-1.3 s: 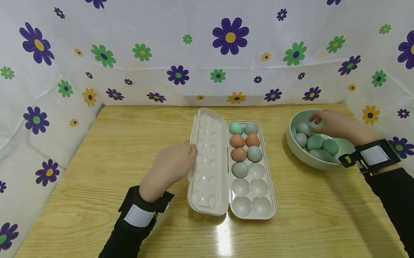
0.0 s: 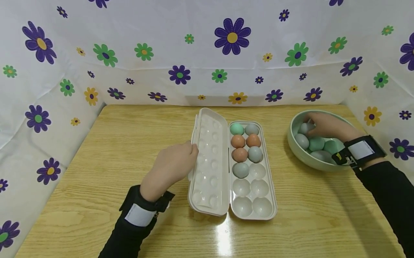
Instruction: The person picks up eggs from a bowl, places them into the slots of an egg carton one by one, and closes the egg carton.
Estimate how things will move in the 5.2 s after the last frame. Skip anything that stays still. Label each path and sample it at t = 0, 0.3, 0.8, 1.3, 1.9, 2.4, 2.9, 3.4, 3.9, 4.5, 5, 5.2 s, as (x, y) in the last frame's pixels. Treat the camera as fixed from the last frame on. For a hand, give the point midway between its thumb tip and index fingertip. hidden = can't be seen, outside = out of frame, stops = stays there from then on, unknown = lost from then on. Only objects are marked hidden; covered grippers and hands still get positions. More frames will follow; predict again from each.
pale gray egg: (306, 128) (307, 127) (308, 124) (307, 125) (306, 125) (305, 124) (291, 130) (277, 142) (262, 157) (257, 171) stops
right hand: (292, 128) (293, 127) (293, 125) (292, 126) (290, 127) (289, 125) (277, 129) (264, 141) (252, 158) (248, 169) stops

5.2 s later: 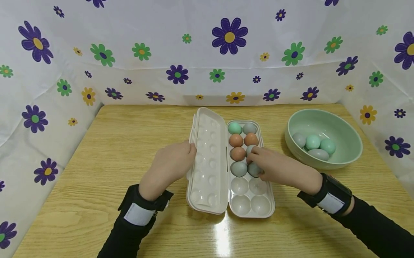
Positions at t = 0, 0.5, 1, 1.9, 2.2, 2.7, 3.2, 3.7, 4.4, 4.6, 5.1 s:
pale gray egg: (299, 139) (299, 139) (299, 139) (299, 138) (299, 138) (303, 137) (302, 136) (303, 132) (302, 128) (300, 128) (286, 135)
right hand: (245, 168) (252, 149) (283, 124) (284, 137) (286, 139) (288, 139) (287, 136) (287, 131) (287, 128) (284, 128) (270, 136)

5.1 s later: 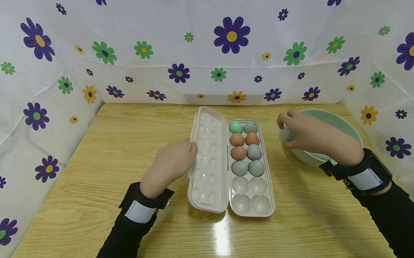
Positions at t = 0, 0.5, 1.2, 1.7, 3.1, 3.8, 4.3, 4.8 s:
pale gray egg: (287, 135) (270, 150) (249, 171) (240, 184) stops
right hand: (271, 136) (255, 150) (238, 170) (232, 183) (229, 183) (255, 148) (295, 121) (300, 129)

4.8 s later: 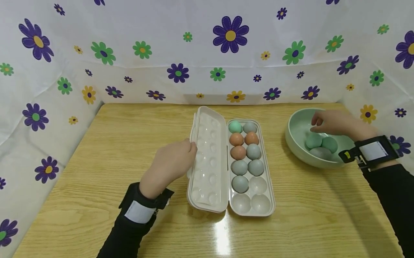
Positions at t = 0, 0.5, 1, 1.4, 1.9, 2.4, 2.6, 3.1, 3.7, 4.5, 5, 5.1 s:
mint green egg: (314, 141) (314, 141) (315, 140) (316, 140) (315, 139) (315, 136) (314, 133) (313, 130) (311, 129) (308, 129) stops
right hand: (299, 128) (298, 136) (299, 137) (299, 139) (299, 138) (298, 137) (297, 134) (295, 131) (293, 130) stops

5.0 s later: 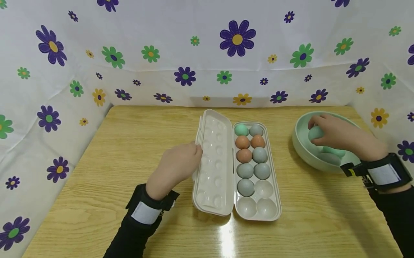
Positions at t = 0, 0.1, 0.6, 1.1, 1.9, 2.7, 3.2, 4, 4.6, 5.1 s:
mint green egg: (316, 134) (316, 134) (314, 134) (307, 137) (290, 158) (264, 184) stops
right hand: (297, 135) (297, 134) (295, 135) (288, 139) (271, 160) (249, 185) (249, 187) (249, 186) (257, 171) (274, 149)

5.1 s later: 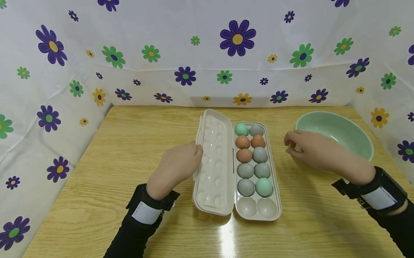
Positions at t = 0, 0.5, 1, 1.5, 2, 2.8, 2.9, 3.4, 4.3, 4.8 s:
mint green egg: (334, 150) (334, 150) (334, 150) (334, 150) (334, 150) (329, 145) (328, 145) (325, 142) (316, 138) (306, 141)
right hand: (274, 149) (294, 137) (306, 134) unknown

